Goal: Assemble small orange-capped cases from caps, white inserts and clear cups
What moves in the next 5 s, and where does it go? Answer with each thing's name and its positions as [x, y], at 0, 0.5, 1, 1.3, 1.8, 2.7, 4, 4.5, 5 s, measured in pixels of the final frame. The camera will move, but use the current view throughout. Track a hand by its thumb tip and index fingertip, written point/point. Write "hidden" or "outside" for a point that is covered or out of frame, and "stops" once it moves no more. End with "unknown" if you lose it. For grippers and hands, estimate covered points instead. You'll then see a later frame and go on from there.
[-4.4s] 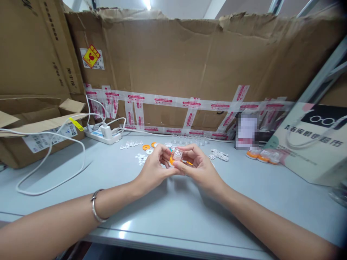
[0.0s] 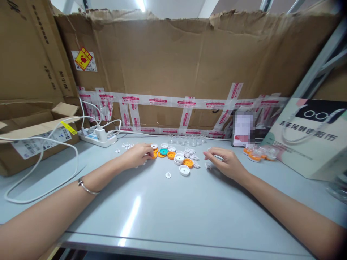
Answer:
orange round cap: [154, 155] [169, 172] stops
left hand: [152, 155]/[152, 158] [164, 169]/[166, 178] [135, 142]/[135, 144] [114, 156]/[115, 158] [118, 161]/[119, 162] [165, 170]/[165, 172] [153, 179]/[165, 172] [155, 186]/[168, 174] [156, 185]/[168, 175]
right hand: [205, 153]/[207, 162] [204, 155]/[206, 163] [203, 157]/[202, 163] [201, 156]/[201, 164] [196, 162]/[193, 165] [174, 190]/[165, 182] [179, 179]/[168, 174] stops

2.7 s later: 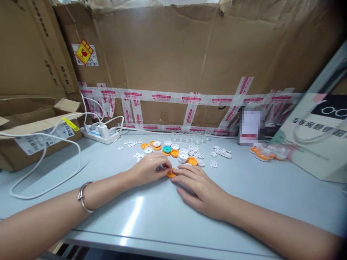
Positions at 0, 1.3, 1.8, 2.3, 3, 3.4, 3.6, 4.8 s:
left hand: [169, 169]/[170, 170] [157, 178]/[170, 171] [159, 186]/[172, 173] [160, 185]/[173, 174] [160, 183]/[175, 174] [160, 185]/[174, 176] stops
right hand: [179, 190]/[170, 181] [184, 179]/[172, 173] [183, 179]/[170, 174] [183, 179]/[171, 175] [183, 179]/[171, 173] [183, 180]/[171, 175] [183, 181]/[170, 175] [180, 183]/[169, 178]

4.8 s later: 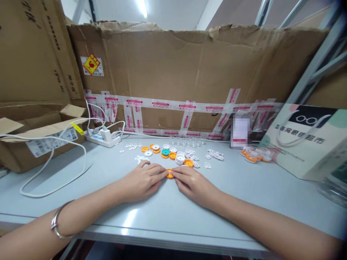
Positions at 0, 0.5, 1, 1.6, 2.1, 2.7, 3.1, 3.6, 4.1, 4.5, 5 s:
tiny white plastic piece: hidden hidden hidden [142, 160] [160, 159] [164, 167] [167, 172] stops
left hand: [160, 182]/[172, 176] [154, 172]/[163, 164] [138, 152]/[141, 154] [142, 158]/[144, 160] [155, 161]/[158, 162] [166, 171]/[170, 175] [164, 170]/[169, 176] [165, 172]/[170, 177] [137, 156]/[139, 159] [139, 164]/[141, 164] [140, 163]/[142, 164]
right hand: [177, 180]/[167, 176] [193, 157]/[189, 158] [192, 159]/[190, 161] [190, 163]/[185, 164] [183, 172]/[179, 170] [178, 182]/[169, 178] [178, 182]/[168, 178] [178, 183]/[169, 177] [180, 181]/[170, 177] [180, 181]/[171, 177] [181, 177]/[173, 173]

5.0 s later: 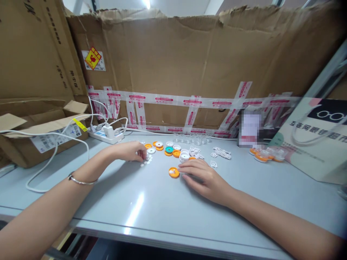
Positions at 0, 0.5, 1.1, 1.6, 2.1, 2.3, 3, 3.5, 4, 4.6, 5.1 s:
orange round cap: [174, 173] [174, 173] [173, 172] [165, 172] [165, 172] [165, 172] [166, 173] stops
tiny white plastic piece: hidden hidden [141, 165] [142, 164] [157, 165] [160, 169] [166, 170] hidden hidden hidden hidden
left hand: [143, 161]/[145, 161] [144, 160]/[146, 161] [143, 166]/[141, 164] [140, 165]/[141, 167] [153, 166]/[155, 168] [160, 169]/[162, 171] [165, 178]/[168, 170] [165, 177]/[165, 175] stops
right hand: [187, 176]/[177, 172] [188, 176]/[179, 172] [172, 178]/[170, 167] [160, 179]/[161, 161] [163, 175]/[159, 168] [165, 175]/[159, 171] [171, 173]/[168, 177] [170, 175]/[167, 179] [172, 175]/[166, 179] [183, 160]/[181, 155] [182, 158]/[181, 153]

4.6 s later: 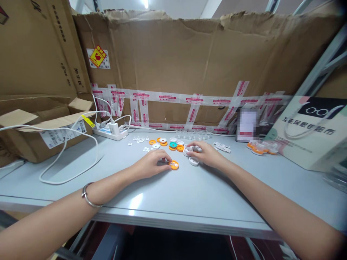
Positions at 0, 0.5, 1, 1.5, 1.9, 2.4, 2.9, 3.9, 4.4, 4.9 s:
white round cup insert: [188, 151] [188, 150] [182, 149] [177, 155] [177, 157] [174, 161] [173, 162] stops
left hand: [172, 167]/[173, 164] [172, 167]/[173, 165] [170, 157]/[172, 155] [176, 173]/[173, 162] [178, 171]/[172, 165] [178, 170]/[170, 166] [178, 173]/[170, 166] [177, 174]/[172, 166] [175, 172]/[171, 166] [176, 171]/[171, 166]
right hand: [188, 152]/[187, 149] [188, 151]/[187, 147] [184, 144]/[180, 149] [175, 152]/[175, 159] [173, 155]/[178, 164] [173, 158]/[176, 167] [171, 162]/[174, 168] [172, 168]/[172, 171] [175, 167]/[171, 168] [173, 168]/[172, 161]

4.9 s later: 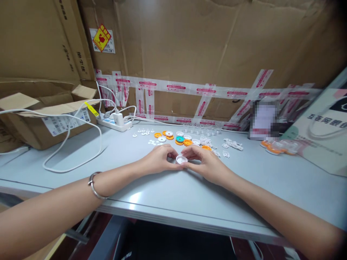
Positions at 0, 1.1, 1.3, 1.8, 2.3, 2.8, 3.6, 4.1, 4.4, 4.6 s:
orange round cap: hidden [184, 161] [186, 156] [186, 153] stops
white round cup insert: [182, 160] [182, 156] [183, 152] [182, 148] [182, 150] [182, 150] [183, 151] [183, 153] [183, 153] [183, 150]
left hand: [185, 167]/[179, 162] [185, 160]/[183, 159] [185, 156]/[185, 155] [183, 154]/[182, 147] [185, 156]/[186, 147] [182, 156]/[184, 147] [184, 158]/[185, 149] [185, 160]/[182, 151] [183, 159]/[184, 151] [183, 157]/[182, 149]
right hand: [183, 164]/[181, 156] [185, 162]/[179, 156] [187, 159]/[183, 150] [189, 151]/[183, 147] [188, 151]/[183, 145] [188, 149]/[184, 147] [190, 148]/[185, 147] [188, 151]/[184, 150] [188, 151]/[184, 150] [190, 148]/[185, 147]

